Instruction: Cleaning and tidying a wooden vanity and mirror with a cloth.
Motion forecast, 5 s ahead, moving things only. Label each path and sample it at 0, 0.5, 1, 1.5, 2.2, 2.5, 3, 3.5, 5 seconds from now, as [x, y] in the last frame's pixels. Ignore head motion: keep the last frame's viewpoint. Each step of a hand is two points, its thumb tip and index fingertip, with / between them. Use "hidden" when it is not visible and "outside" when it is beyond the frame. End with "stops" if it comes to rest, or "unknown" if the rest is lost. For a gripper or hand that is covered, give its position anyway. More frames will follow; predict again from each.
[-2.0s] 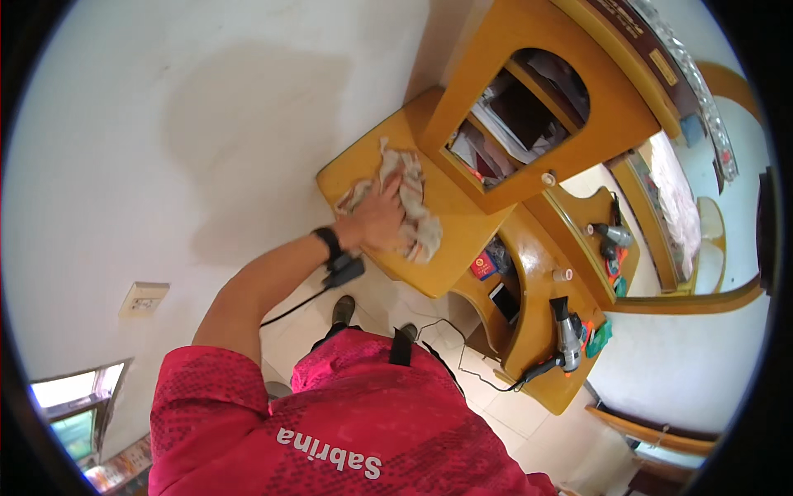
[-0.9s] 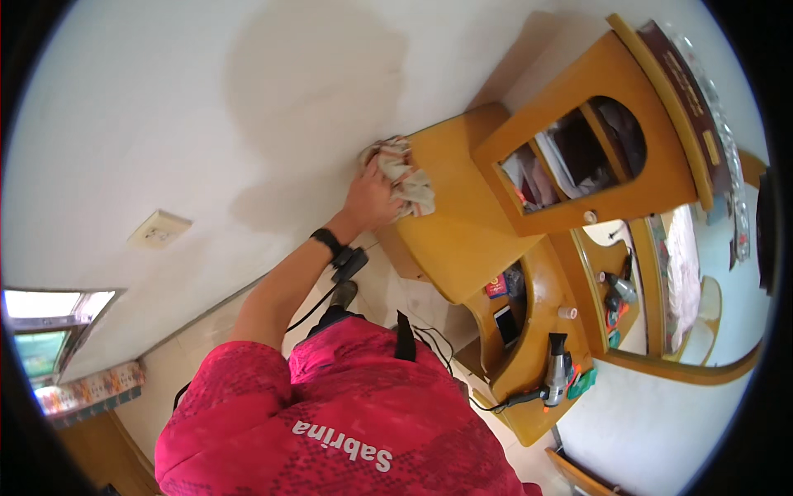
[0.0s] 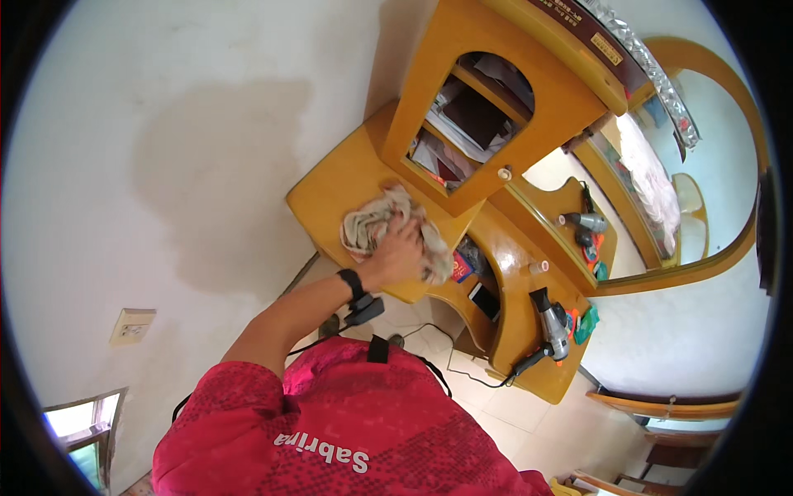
beige striped cloth: [394, 232] [416, 202] [416, 215] [419, 136] [402, 178] [388, 187] [434, 197] [419, 205] [359, 172]
black hair dryer power cord with plug: [449, 345] [445, 337] [453, 332] [442, 319] [445, 325] [443, 324] [443, 321] [443, 321] [419, 324]
left hand: [420, 256]/[413, 226] [425, 216]/[417, 196] [419, 219]/[422, 204] [423, 120]/[426, 107] [381, 194]/[382, 184] [370, 197]/[376, 181] [448, 238]/[451, 221] [424, 242]/[424, 223] [369, 193]/[370, 166]
right hand: [428, 396]/[427, 397] [432, 390]/[430, 391] [422, 396]/[422, 397] [422, 392]/[420, 394] [422, 409]/[419, 411] [424, 402]/[419, 402] [418, 398]/[417, 398] [415, 410]/[412, 408] [431, 395]/[427, 396]

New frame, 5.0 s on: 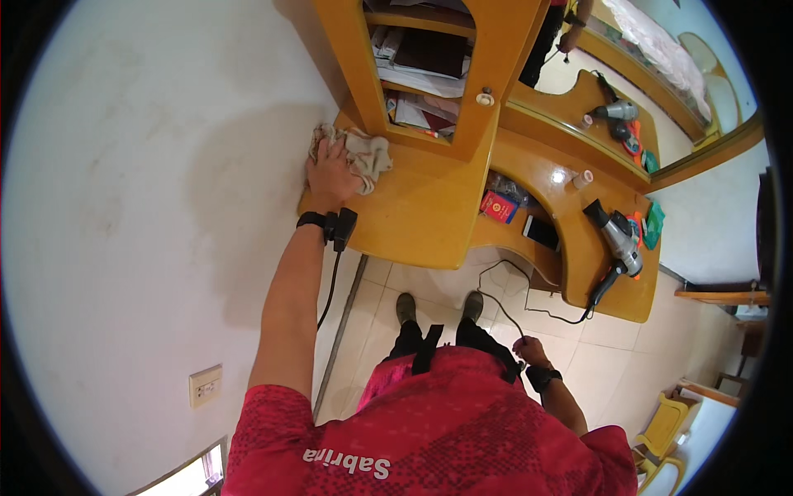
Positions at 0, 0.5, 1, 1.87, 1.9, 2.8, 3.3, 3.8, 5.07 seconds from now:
beige striped cloth: [354, 156] [390, 212] [339, 207] [363, 236] [368, 239] [555, 112] [502, 117] [488, 186] [375, 228]
black hair dryer power cord with plug: [483, 275] [484, 279] [472, 270] [487, 270] [486, 269] [494, 279] [498, 284] [499, 296] hidden
left hand: [372, 172]/[363, 145] [393, 225]/[390, 190] [367, 224]/[348, 192] [390, 246]/[375, 213] [392, 262]/[378, 228] [518, 114]/[522, 103] [485, 138]/[493, 108] [475, 193]/[482, 171] [352, 222]/[341, 214]
right hand: [516, 345]/[513, 347] [518, 335]/[513, 336] [508, 339]/[507, 340] [518, 336]/[519, 336] [515, 337]/[515, 338] [514, 357]/[511, 359] [525, 359]/[523, 361] [513, 368]/[508, 369] unknown

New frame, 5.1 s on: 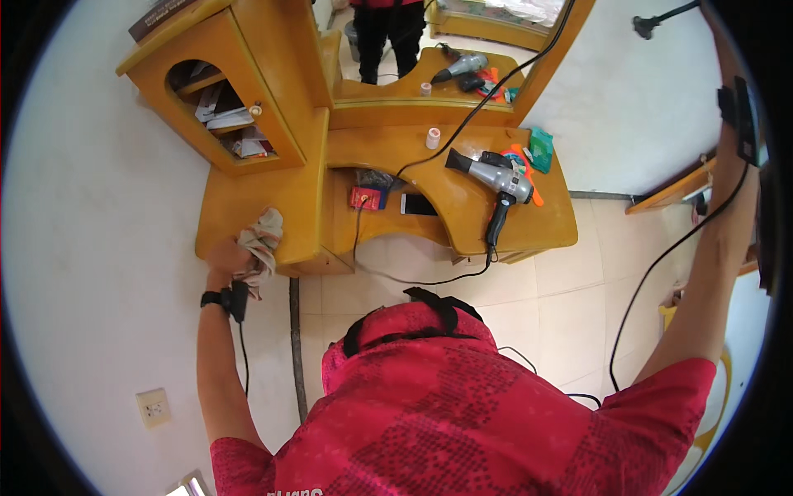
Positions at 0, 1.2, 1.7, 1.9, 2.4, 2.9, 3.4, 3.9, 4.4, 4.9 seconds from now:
beige striped cloth: [259, 246] [237, 224] stops
black hair dryer power cord with plug: hidden [437, 110] [362, 95] [401, 86] [473, 70] [485, 128] [453, 127] stops
left hand: [243, 247]/[236, 245] [392, 139]/[388, 143] outside unknown

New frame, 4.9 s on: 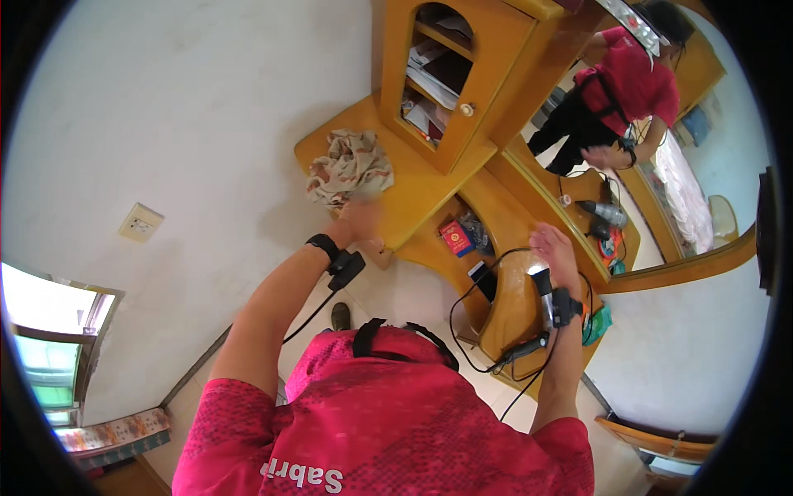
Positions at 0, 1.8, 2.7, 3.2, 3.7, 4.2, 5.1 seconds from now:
beige striped cloth: [349, 169] [356, 141] [375, 186] [458, 139] [420, 168] [541, 92] [530, 69]
left hand: [379, 245]/[374, 222] [352, 174]/[347, 147] [330, 156]/[328, 161] [361, 167]/[356, 155] [355, 174]/[359, 155] [372, 200]/[382, 181] [390, 213]/[398, 191]
right hand: [546, 230]/[538, 228] [353, 144]/[363, 129] [418, 228]/[421, 210] [501, 125]/[524, 114] [442, 166]/[478, 153] [559, 64]/[582, 42] [511, 49]/[561, 36]

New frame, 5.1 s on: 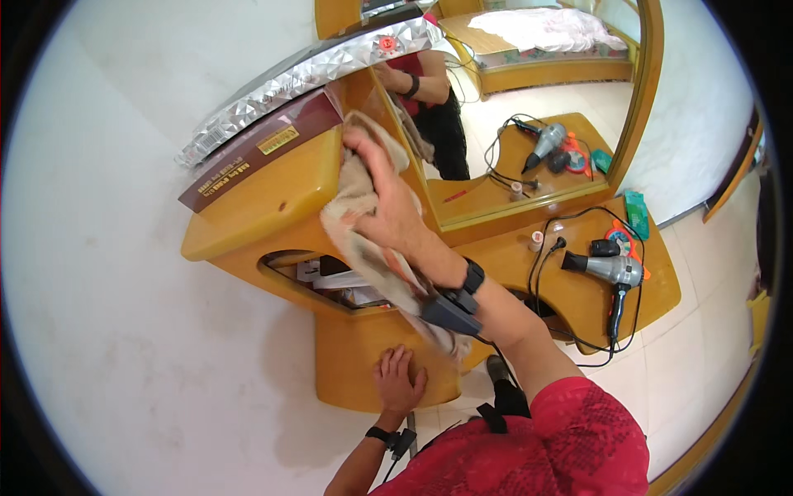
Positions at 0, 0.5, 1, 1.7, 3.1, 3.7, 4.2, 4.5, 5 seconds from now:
beige striped cloth: [375, 236] [398, 311] [374, 300] [356, 306] [396, 377] [377, 366] [370, 318] [401, 328] [358, 350]
left hand: [424, 372]/[410, 355] [422, 370]/[407, 351] [463, 355]/[465, 332] [371, 366]/[362, 366] [362, 369]/[358, 364] [377, 360]/[349, 347] [395, 337]/[378, 325] [432, 344]/[418, 328] [373, 338]/[341, 314]
right hand: [343, 230]/[356, 142] [368, 275]/[379, 233] [359, 280]/[321, 269] [337, 272]/[294, 254] [412, 366]/[402, 346] [424, 365]/[410, 338] [437, 348]/[427, 342] [439, 348]/[429, 341] [438, 352]/[434, 348]

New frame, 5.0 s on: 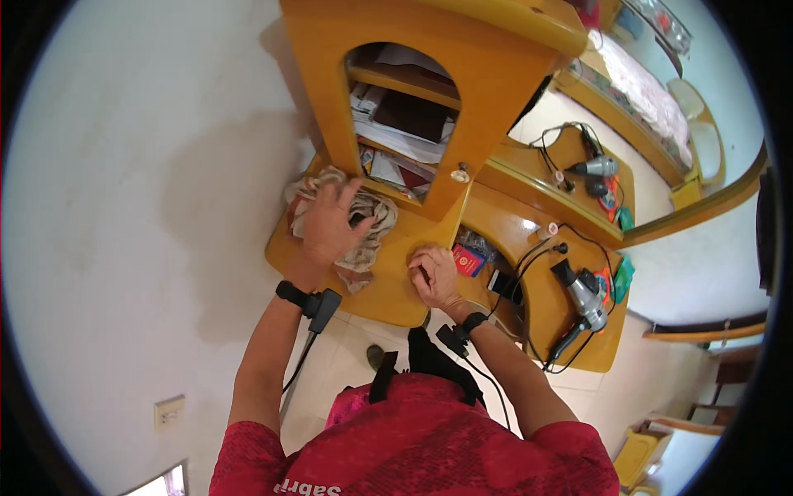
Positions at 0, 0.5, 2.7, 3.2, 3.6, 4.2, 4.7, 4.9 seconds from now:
beige striped cloth: [343, 223] [341, 226] [341, 236] [342, 229] [330, 252] stops
dark book with stack of papers: [408, 120] [408, 120] [408, 120] [408, 120] [408, 120] [414, 109] [415, 102] [415, 98]
left hand: [365, 219]/[350, 176] [376, 232]/[361, 188] [383, 253]/[341, 200] [373, 243]/[348, 204] [348, 275]/[338, 232] stops
right hand: [416, 271]/[416, 265] [413, 273]/[413, 266] [421, 270]/[420, 265] [421, 267]/[419, 260] [407, 269]/[407, 247] [395, 147]/[425, 103] [416, 116]/[421, 96] [428, 102]/[431, 89]

